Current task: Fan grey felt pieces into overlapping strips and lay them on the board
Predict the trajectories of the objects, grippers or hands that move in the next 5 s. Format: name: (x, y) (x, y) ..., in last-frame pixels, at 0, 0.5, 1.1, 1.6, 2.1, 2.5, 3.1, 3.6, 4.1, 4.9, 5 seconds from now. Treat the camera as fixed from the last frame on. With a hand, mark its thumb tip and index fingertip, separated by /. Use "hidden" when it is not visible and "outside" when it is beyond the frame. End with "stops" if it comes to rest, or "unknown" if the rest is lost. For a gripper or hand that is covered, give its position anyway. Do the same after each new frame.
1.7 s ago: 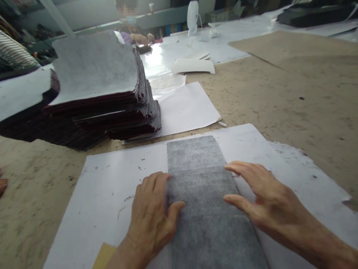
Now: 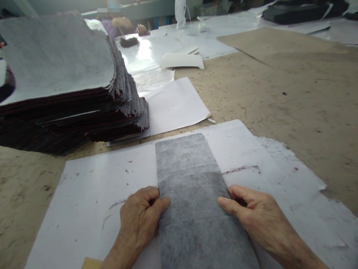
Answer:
bunch of grey felt pieces: (196, 211) (196, 212) (196, 211) (196, 208) (196, 209) (195, 209) (196, 208) (196, 203) (196, 204) stops
left hand: (165, 197)/(151, 210) (162, 198)/(154, 197) (164, 189)/(163, 175) (167, 192)/(153, 209) (166, 191)/(150, 207) (166, 192)/(153, 208) (165, 186)/(161, 169) (166, 188)/(156, 196) (165, 191)/(154, 210) (166, 196)/(158, 216) (166, 196)/(158, 217)
right hand: (221, 197)/(241, 211) (226, 196)/(233, 187) (214, 178)/(212, 169) (221, 192)/(237, 207) (221, 191)/(237, 206) (221, 192)/(236, 205) (217, 174)/(211, 159) (214, 178)/(228, 186) (222, 189)/(236, 207) (224, 194)/(239, 211) (223, 195)/(238, 210)

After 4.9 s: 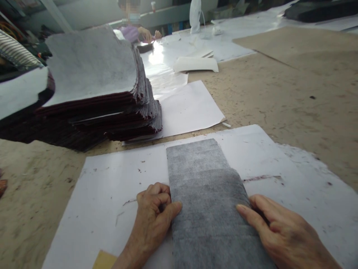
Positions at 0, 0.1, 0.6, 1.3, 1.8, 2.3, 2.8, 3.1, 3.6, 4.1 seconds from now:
bunch of grey felt pieces: (209, 214) (208, 213) (208, 215) (208, 217) (214, 221) (214, 223) (214, 228) (213, 225) (211, 221) (210, 220)
left hand: (178, 199)/(169, 219) (178, 200)/(169, 220) (177, 201)/(169, 222) (179, 200)/(169, 218) (201, 225)/(189, 187) (210, 228)/(198, 188) (198, 210)/(189, 183) (179, 200)/(170, 210) (174, 200)/(170, 216) (172, 200)/(170, 214)
right hand: (240, 204)/(257, 224) (239, 204)/(257, 224) (237, 204)/(256, 221) (237, 203)/(252, 218) (232, 206)/(237, 176) (220, 191)/(221, 172) (220, 191)/(221, 178) (237, 198)/(257, 219) (240, 202)/(255, 225) (239, 201)/(252, 216)

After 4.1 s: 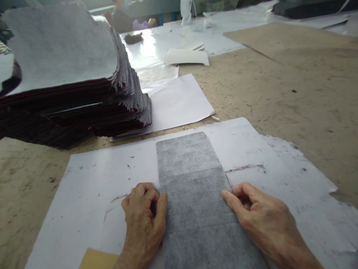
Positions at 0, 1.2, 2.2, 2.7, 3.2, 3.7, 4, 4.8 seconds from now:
bunch of grey felt pieces: (199, 209) (202, 220) (209, 250) (214, 258) (215, 258) (209, 257) (211, 265) (209, 263)
left hand: (163, 193)/(160, 206) (171, 181)/(158, 170) (185, 232)/(190, 203) (185, 233)/(190, 204) (192, 239)/(191, 204) (175, 254)/(172, 228) (175, 251)/(167, 244) (168, 247)/(165, 257)
right hand: (226, 190)/(238, 203) (214, 171)/(218, 161) outside unknown

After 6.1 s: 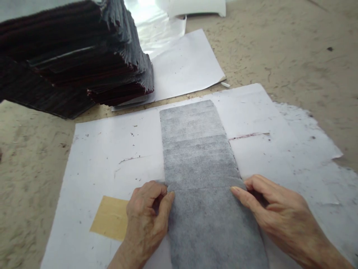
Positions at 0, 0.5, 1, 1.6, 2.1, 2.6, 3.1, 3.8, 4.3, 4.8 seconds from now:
left hand: (169, 192)/(165, 204) (169, 191)/(167, 202) (171, 193)/(165, 204) (170, 192)/(166, 201) (168, 190)/(169, 177) (168, 190)/(166, 189) (168, 188)/(164, 203) stops
right hand: (237, 184)/(246, 198) (236, 185)/(246, 198) (237, 184)/(252, 201) (238, 184)/(255, 204) (236, 184)/(231, 169) (234, 189)/(234, 190) (237, 183)/(250, 202) stops

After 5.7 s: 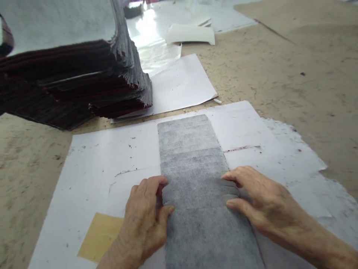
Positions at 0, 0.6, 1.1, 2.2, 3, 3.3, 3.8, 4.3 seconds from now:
left hand: (166, 202)/(166, 184) (166, 204)/(159, 216) (166, 206)/(156, 221) (167, 207)/(158, 220) (165, 203)/(169, 177) (166, 203)/(166, 185) (167, 207)/(158, 219) (167, 207)/(157, 222)
right hand: (234, 193)/(225, 181) (234, 200)/(242, 210) (234, 201)/(245, 214) (235, 200)/(249, 217) (235, 192)/(220, 171) (236, 197)/(229, 189) (233, 199)/(237, 207) (236, 203)/(242, 212)

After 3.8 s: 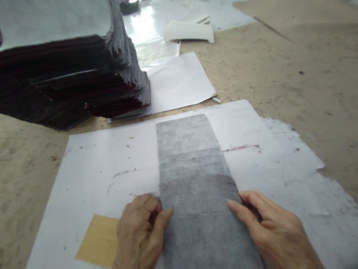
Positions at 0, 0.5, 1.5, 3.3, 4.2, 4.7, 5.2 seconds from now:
left hand: (167, 208)/(157, 220) (167, 208)/(157, 223) (167, 210)/(157, 225) (169, 218)/(159, 232) (169, 219)/(160, 235) unknown
right hand: (233, 199)/(236, 207) (236, 203)/(242, 212) (231, 205)/(244, 217) unknown

